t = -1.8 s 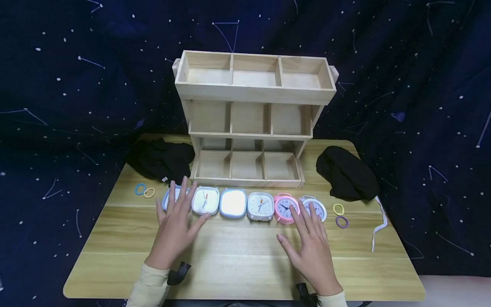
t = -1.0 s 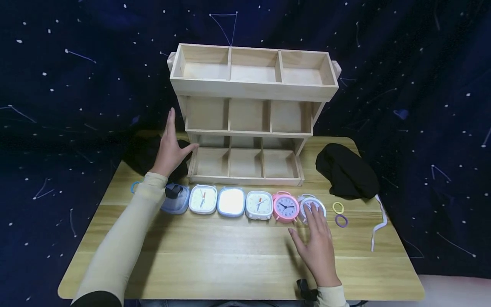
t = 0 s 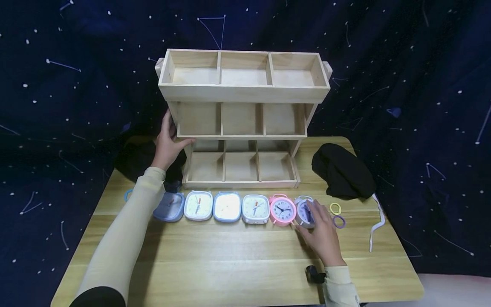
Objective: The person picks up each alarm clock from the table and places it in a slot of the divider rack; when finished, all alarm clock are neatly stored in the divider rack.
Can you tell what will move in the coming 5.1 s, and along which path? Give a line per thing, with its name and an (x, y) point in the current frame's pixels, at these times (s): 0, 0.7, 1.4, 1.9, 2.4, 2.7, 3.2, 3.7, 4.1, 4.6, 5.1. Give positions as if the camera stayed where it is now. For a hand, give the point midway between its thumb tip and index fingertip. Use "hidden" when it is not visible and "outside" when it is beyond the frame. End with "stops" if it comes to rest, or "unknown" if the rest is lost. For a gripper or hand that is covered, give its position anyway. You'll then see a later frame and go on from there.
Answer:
round lavender alarm clock: (307, 211) (309, 211) (310, 211) (313, 202) (298, 179) (285, 168) (279, 169) stops
right hand: (306, 216) (307, 217) (306, 215) (313, 206) (298, 183) (285, 171) (278, 169) (277, 172) (277, 177) (281, 178) (288, 194)

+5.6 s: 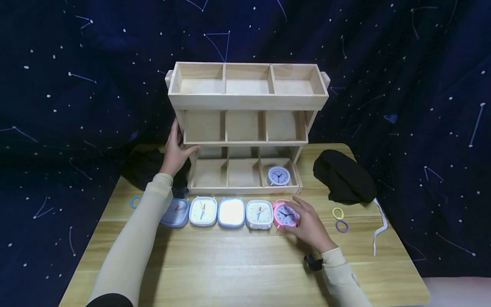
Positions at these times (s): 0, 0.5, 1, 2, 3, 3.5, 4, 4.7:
round pink alarm clock: (286, 215) (286, 216) (286, 215) (290, 214) (261, 179) (245, 177) stops
right hand: (287, 216) (285, 219) (284, 220) (289, 216) (261, 184) (245, 181) (244, 178) (244, 183)

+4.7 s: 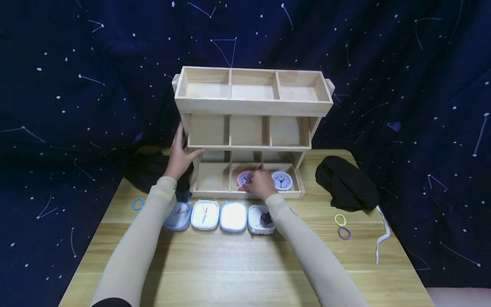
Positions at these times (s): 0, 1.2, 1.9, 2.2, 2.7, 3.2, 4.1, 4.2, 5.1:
square pale gray-white alarm clock: (260, 218) (260, 218) (260, 218) (261, 218) (262, 219) (263, 220) (243, 193) (237, 189) (211, 177)
right hand: (247, 187) (259, 213) (261, 222) (261, 222) (263, 223) (265, 224) (245, 201) (240, 198) (214, 182)

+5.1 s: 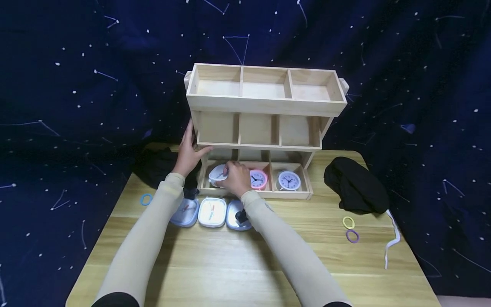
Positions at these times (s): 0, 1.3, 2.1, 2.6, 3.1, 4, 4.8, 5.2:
square blue alarm clock: (239, 216) (239, 216) (239, 216) (240, 215) (240, 215) (250, 213) (296, 144) (301, 133)
right hand: (222, 180) (228, 188) (244, 218) (240, 218) (242, 219) (249, 217) (295, 149) (300, 135)

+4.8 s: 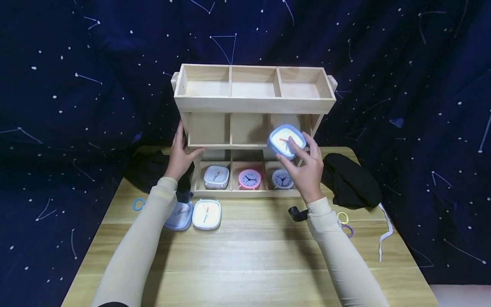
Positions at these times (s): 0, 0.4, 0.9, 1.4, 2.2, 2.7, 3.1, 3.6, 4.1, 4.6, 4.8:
square blue alarm clock: (287, 142) (292, 131) stops
square pale blue-white alarm clock: (206, 214) (206, 214) (206, 214) (206, 214) (206, 214) (206, 214) (206, 215) (211, 218) (218, 213) (232, 176) (239, 158)
right hand: (286, 148) (291, 133) (288, 135) (288, 137) (222, 196) (208, 215) (209, 217) (212, 222) (220, 219) (237, 186) (243, 167)

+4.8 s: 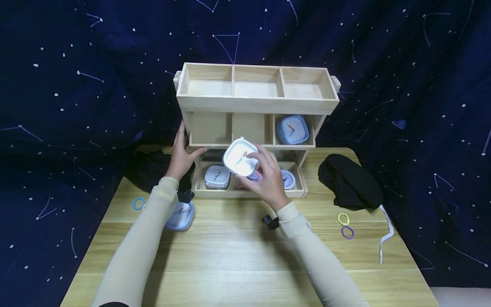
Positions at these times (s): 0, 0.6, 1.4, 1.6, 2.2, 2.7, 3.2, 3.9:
square pale blue-white alarm clock: (241, 158) (251, 128) stops
right hand: (245, 167) (253, 134) (251, 138) (250, 140) (212, 195) (188, 213) (176, 220) (189, 222)

